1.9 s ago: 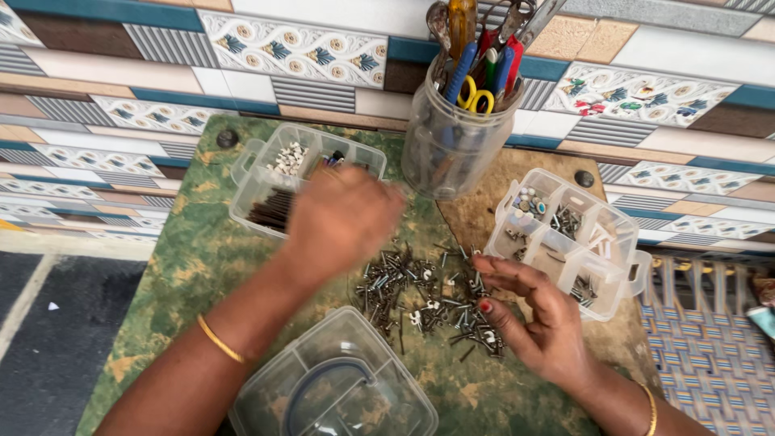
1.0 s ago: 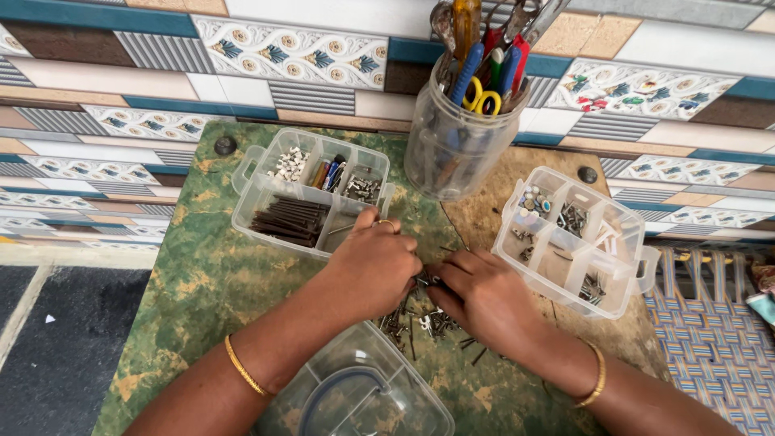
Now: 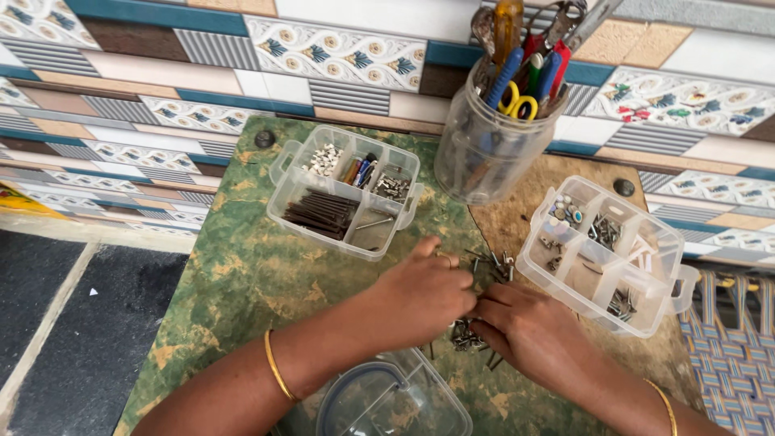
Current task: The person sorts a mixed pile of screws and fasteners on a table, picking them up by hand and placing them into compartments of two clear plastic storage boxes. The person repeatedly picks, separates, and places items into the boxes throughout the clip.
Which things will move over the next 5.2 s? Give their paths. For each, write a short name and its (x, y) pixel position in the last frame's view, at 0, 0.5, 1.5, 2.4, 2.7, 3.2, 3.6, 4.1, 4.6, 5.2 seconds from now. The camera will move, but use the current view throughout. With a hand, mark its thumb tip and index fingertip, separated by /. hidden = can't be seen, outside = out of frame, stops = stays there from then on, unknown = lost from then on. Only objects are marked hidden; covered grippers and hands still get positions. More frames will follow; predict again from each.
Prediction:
left hand: (448, 304)/(458, 308) (321, 148)/(324, 141) (478, 293)/(489, 282) (366, 163)/(366, 141) (450, 287)/(461, 268) (454, 289)/(464, 280) (468, 291)/(468, 282) (334, 153)/(329, 126) (449, 237)/(453, 214) (478, 293)/(483, 285)
right hand: (478, 332)/(478, 315) (479, 320)/(481, 308) (490, 313)/(504, 297) (460, 339)/(459, 319) (474, 330)/(475, 317) (483, 329)/(480, 313) (490, 295)/(483, 278) (499, 330)/(501, 321) (503, 339)/(491, 315) (492, 302)/(492, 280)

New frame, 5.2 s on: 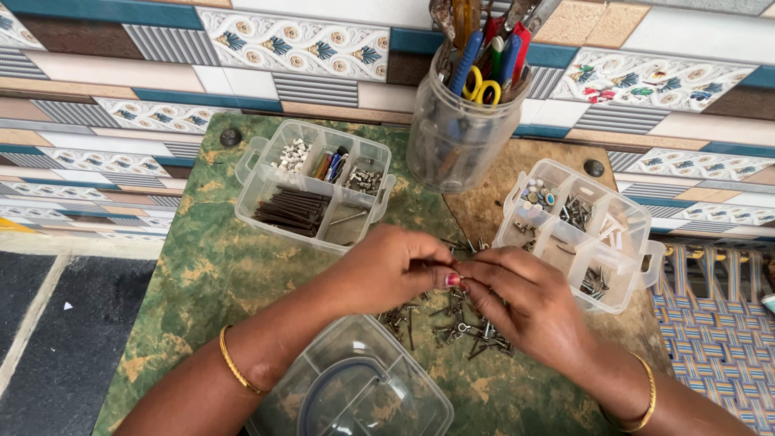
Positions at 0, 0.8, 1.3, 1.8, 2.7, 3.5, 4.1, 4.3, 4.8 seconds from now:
clear plastic lid with blue-grey handle: (351, 386) (351, 386) (351, 386) (254, 356) (261, 315) stops
small silver screw: hidden hidden hidden hidden hidden hidden (427, 316) (427, 312) (435, 298)
left hand: (452, 280)/(457, 272) (352, 163)/(343, 139) (435, 432)/(440, 417) (363, 425)/(362, 403) (396, 315)/(417, 290) (400, 296)/(412, 244) (421, 336)/(430, 246) (417, 330)/(430, 243) (411, 326)/(424, 237)
right hand: (466, 289)/(464, 267) (433, 316)/(425, 254) (446, 307)/(438, 292) (475, 369)/(474, 359) (456, 319)/(437, 297) (443, 312)/(440, 297) (439, 330)/(441, 317) (441, 326)/(441, 317) (448, 320)/(451, 312)

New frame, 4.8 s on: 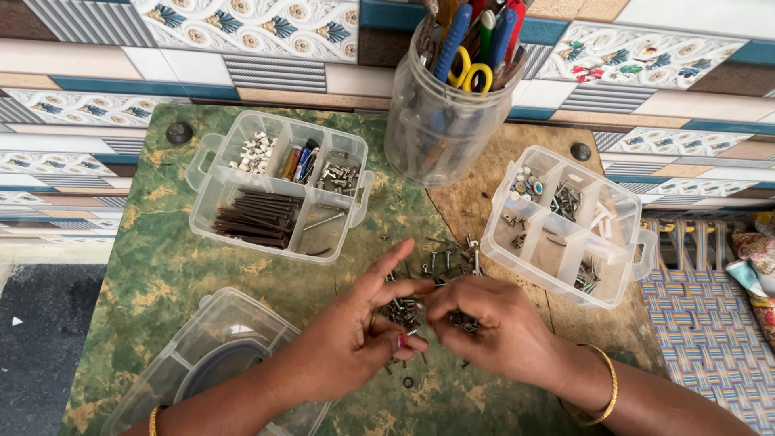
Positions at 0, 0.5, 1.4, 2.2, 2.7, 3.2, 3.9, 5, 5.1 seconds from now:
left hand: (396, 339)/(405, 240) (406, 339)/(404, 241) (404, 336)/(412, 314) stops
right hand: (436, 328)/(438, 320) (527, 323)/(521, 311) (470, 338)/(470, 312) (615, 271)/(614, 260) (484, 336)/(480, 319) (617, 265)/(624, 264) (502, 304)/(509, 300) (490, 319)/(497, 308) (492, 318)/(499, 307)

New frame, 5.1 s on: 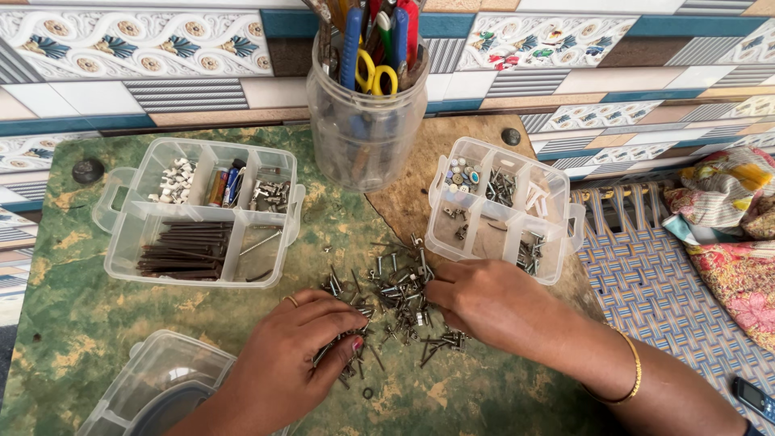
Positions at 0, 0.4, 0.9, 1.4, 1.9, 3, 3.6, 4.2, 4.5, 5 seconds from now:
left hand: (356, 345)/(360, 323) (355, 347)/(360, 323) (352, 344)/(359, 319) (351, 343)/(358, 318) (352, 346)/(356, 323) (374, 369)/(369, 322) (351, 351)/(349, 343) (347, 348)/(343, 338) (342, 341)/(343, 331) (351, 346)/(352, 339)
right hand: (448, 313)/(452, 302) (448, 312)/(451, 298) (540, 265)/(535, 248) (487, 274)/(470, 267) (433, 313)/(425, 300) (400, 332)/(408, 323) (401, 319)/(403, 301) (457, 257)/(438, 216) (573, 225)/(544, 194) (428, 303)/(416, 293)

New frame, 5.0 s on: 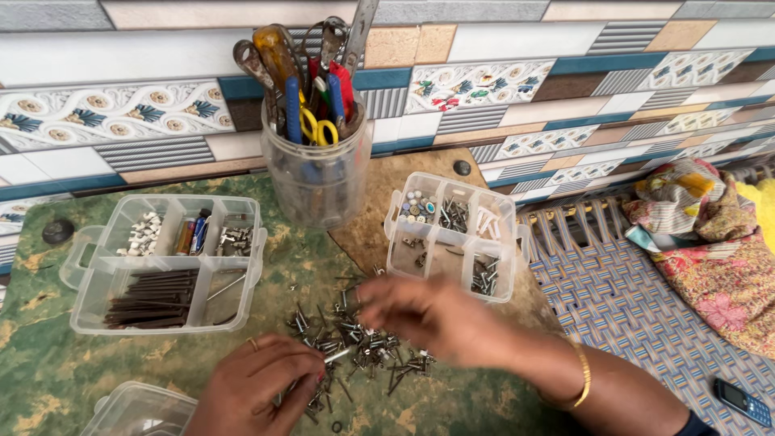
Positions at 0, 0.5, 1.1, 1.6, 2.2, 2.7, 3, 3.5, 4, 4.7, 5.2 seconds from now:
white plastic wall plug: (338, 355) (361, 339) (421, 256) (463, 198) hidden hidden hidden hidden hidden hidden hidden
left hand: (317, 376)/(317, 369) (324, 383)/(323, 360) (324, 387)/(327, 369) (328, 395)/(327, 383) (325, 376)/(324, 356) (322, 376)/(322, 353) (322, 373)/(322, 349) (323, 370)/(320, 351) (320, 370)/(327, 350) (303, 368)/(316, 349) (304, 363)/(311, 342)
right hand: (383, 327)/(369, 318) (390, 330)/(374, 324) (485, 197)/(474, 191) (465, 210)/(451, 197) (442, 267)/(430, 257) (383, 344)/(374, 330) (439, 248)/(436, 233) (425, 257)/(411, 244) (160, 222)/(140, 200) (381, 319)/(365, 311) (420, 281)/(408, 261)

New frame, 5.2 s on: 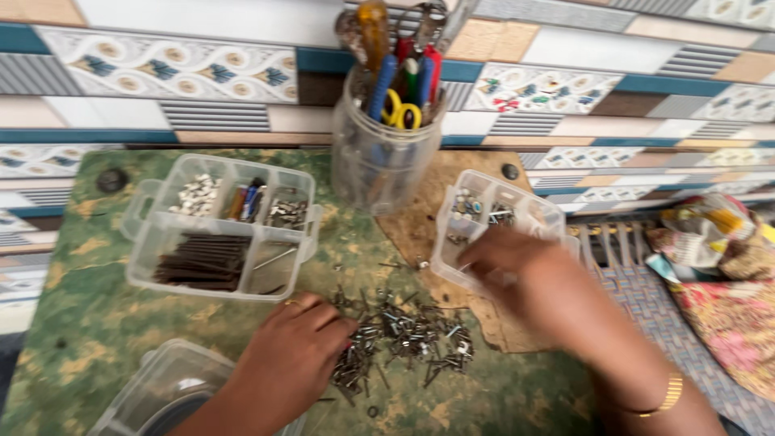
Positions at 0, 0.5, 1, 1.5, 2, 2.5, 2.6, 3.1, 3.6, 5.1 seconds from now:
left hand: (343, 350)/(351, 329) (325, 353)/(356, 318) (354, 365)/(388, 325) (364, 350)/(364, 327) (365, 382)/(365, 355) (360, 381)/(363, 358) (361, 378)/(363, 356) (366, 377)/(355, 363) (366, 361)/(367, 330) (367, 370)/(366, 337)
right hand: (478, 283)/(468, 261) (560, 253)/(552, 234) (384, 357)/(384, 342) (547, 273)/(545, 263) (402, 348)/(397, 328) (530, 282)/(529, 269) (538, 282)/(534, 269) (427, 321)/(406, 306) (411, 308)/(411, 297) (471, 302)/(448, 291)

